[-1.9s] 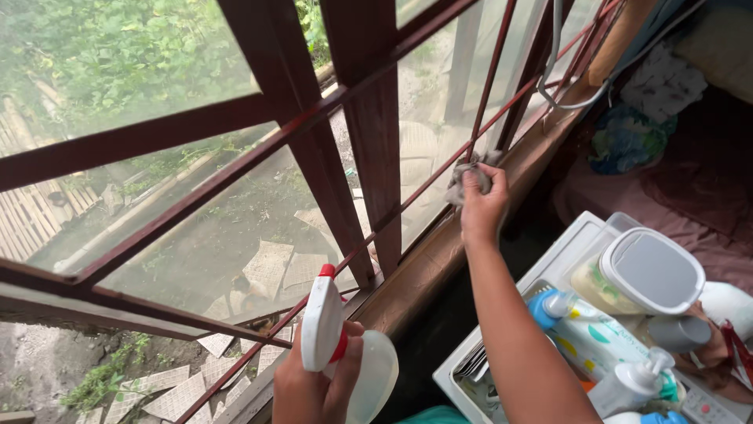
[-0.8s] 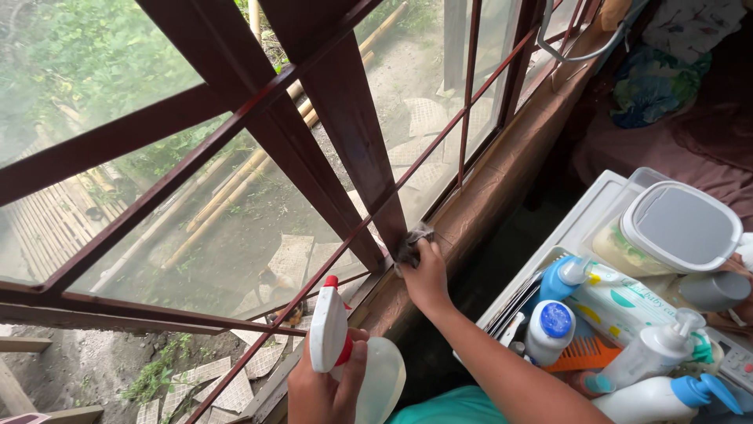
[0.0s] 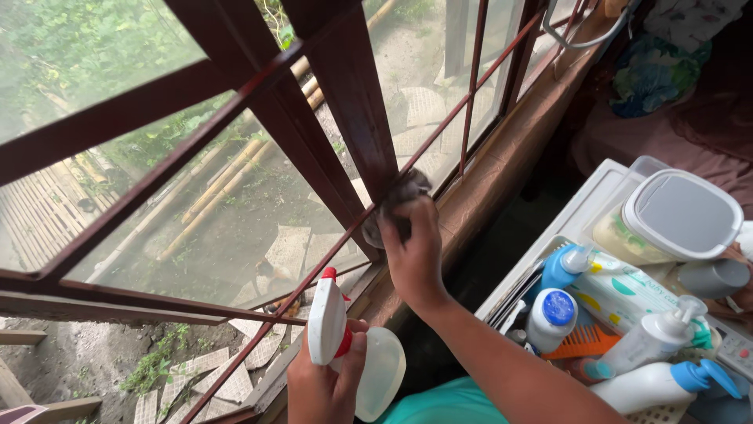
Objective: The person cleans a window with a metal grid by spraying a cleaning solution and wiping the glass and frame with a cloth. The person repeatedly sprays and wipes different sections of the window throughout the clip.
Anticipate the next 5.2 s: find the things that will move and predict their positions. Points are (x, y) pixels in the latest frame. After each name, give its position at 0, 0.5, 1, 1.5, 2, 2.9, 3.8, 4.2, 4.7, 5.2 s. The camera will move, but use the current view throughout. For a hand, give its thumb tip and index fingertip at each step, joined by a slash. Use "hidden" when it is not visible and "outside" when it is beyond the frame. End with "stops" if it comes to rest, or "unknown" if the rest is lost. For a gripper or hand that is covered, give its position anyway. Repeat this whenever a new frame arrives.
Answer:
white spray bottle with red nozzle: (353, 350) (339, 357) (328, 364) (313, 382) outside outside outside outside outside outside
gray cleaning cloth: (398, 203) (403, 236) (387, 261) (416, 231) (343, 297) (304, 333) (312, 332) (322, 333) outside (170, 409)
left hand: (360, 336)/(347, 316) (348, 345)/(330, 322) (335, 352)/(319, 326) (321, 371)/(308, 353) (302, 422)/(289, 391) outside outside outside outside outside
right hand: (383, 227)/(391, 217) (393, 239)/(401, 232) (382, 243)/(399, 232) (438, 223)/(444, 199) (360, 296)/(375, 294) (289, 329)/(295, 310) (303, 326)/(312, 310) (311, 345)/(320, 331) outside (200, 403)/(176, 399)

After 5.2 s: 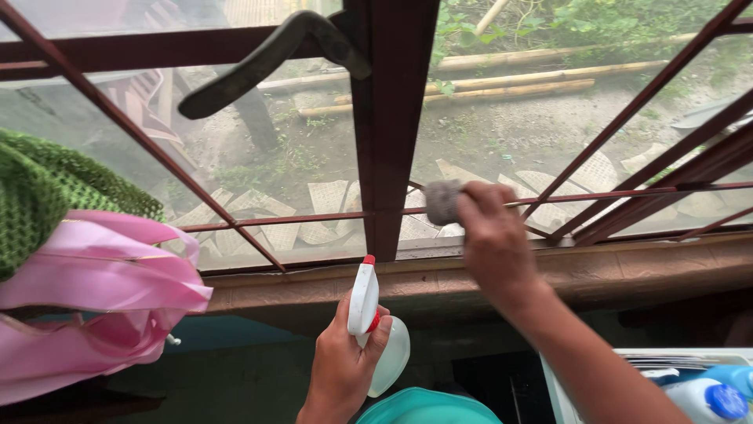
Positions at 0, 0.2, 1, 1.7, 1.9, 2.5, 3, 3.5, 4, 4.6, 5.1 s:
white spray bottle with red nozzle: (375, 329) (367, 326) (328, 338) (332, 332) (330, 332) (319, 335) (291, 344) (285, 347) (285, 343) (271, 352) (303, 339)
gray cleaning cloth: (442, 201) (406, 206) (358, 256) (360, 245) (353, 259) (353, 259) (359, 269) (338, 266) (302, 264) (288, 274) (289, 289)
left hand: (388, 317)/(371, 291) (378, 315)/(362, 293) (338, 324)/(323, 304) (340, 320)/(326, 304) (339, 321)/(329, 310) (327, 323)/(314, 304) (297, 332)/(283, 310) (292, 334)/(281, 315) (296, 331)/(287, 313) (279, 340)/(267, 318) (319, 340)/(304, 290)
right hand: (460, 214)/(456, 198) (420, 225)/(413, 204) (390, 260)/(372, 237) (392, 253)/(376, 232) (371, 266)/(355, 249) (370, 273)/(357, 254) (375, 280)/(366, 263) (361, 276)/(353, 269) (294, 289)/(288, 280) (295, 294)/(284, 281) (328, 311)/(312, 284)

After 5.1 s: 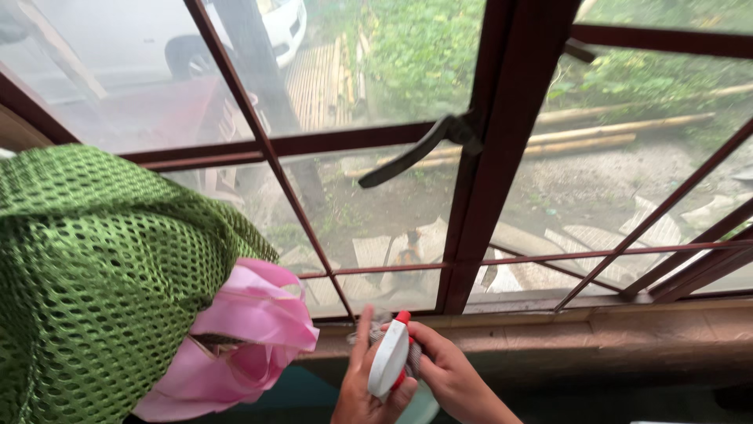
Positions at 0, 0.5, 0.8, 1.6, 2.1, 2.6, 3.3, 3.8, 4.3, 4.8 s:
white spray bottle with red nozzle: (398, 380) (442, 337) (485, 342) (545, 332) (551, 330) (557, 327) (547, 351) (548, 334) (563, 346) (574, 348)
gray cleaning cloth: (376, 332) (410, 321) (457, 327) (491, 195) (485, 177) (505, 163) (475, 115) outside (400, 106) (464, 120)
maroon-framed window panel with dark lever handle: (282, 145) (282, 145) (282, 145) (324, 155) (336, 154) (359, 147) (334, 122) (347, 134) stops
left hand: (413, 383)/(396, 332) (474, 342)/(444, 301) (509, 366)/(465, 292) (505, 192)/(512, 140) (503, 161)/(506, 123) (520, 152)/(538, 113) (505, 93)/(491, 75) outside (401, 93)/(400, 72) (478, 130)/(451, 98)
right hand: (414, 356)/(396, 329) (462, 383)/(464, 313) (484, 375)/(475, 304) (549, 297)/(534, 283) (552, 307)/(533, 285) (546, 325)/(523, 306) (546, 331)/(526, 303) (534, 344)/(518, 321) (551, 346)/(528, 327) (558, 342)/(540, 324)

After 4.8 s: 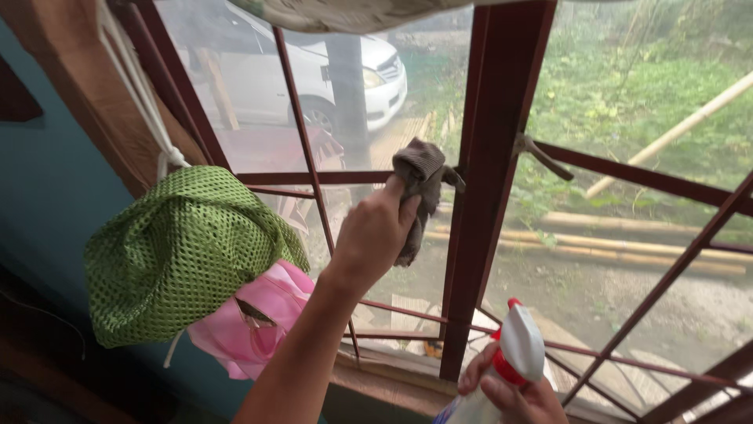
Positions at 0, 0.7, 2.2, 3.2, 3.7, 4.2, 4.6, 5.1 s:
white spray bottle with red nozzle: (495, 386) (483, 387) (468, 422) (466, 423) outside outside (466, 420) (462, 418)
gray cleaning cloth: (419, 186) (394, 214) (412, 324) (412, 362) (405, 367) (399, 364) (411, 370) (414, 370)
left hand: (425, 194)/(415, 170) (406, 232)/(408, 206) (393, 328)/(410, 292) (411, 351)/(411, 330) (406, 356)/(408, 334) (394, 351)/(400, 332) (405, 361)/(410, 338) (408, 361)/(412, 339)
right hand: (479, 375)/(476, 362) (474, 376)/(469, 358) (442, 406)/(439, 359) (441, 414)/(443, 395) (436, 412)/(440, 394) (435, 418)/(440, 399) (434, 416)/(437, 391) (433, 415)/(435, 398)

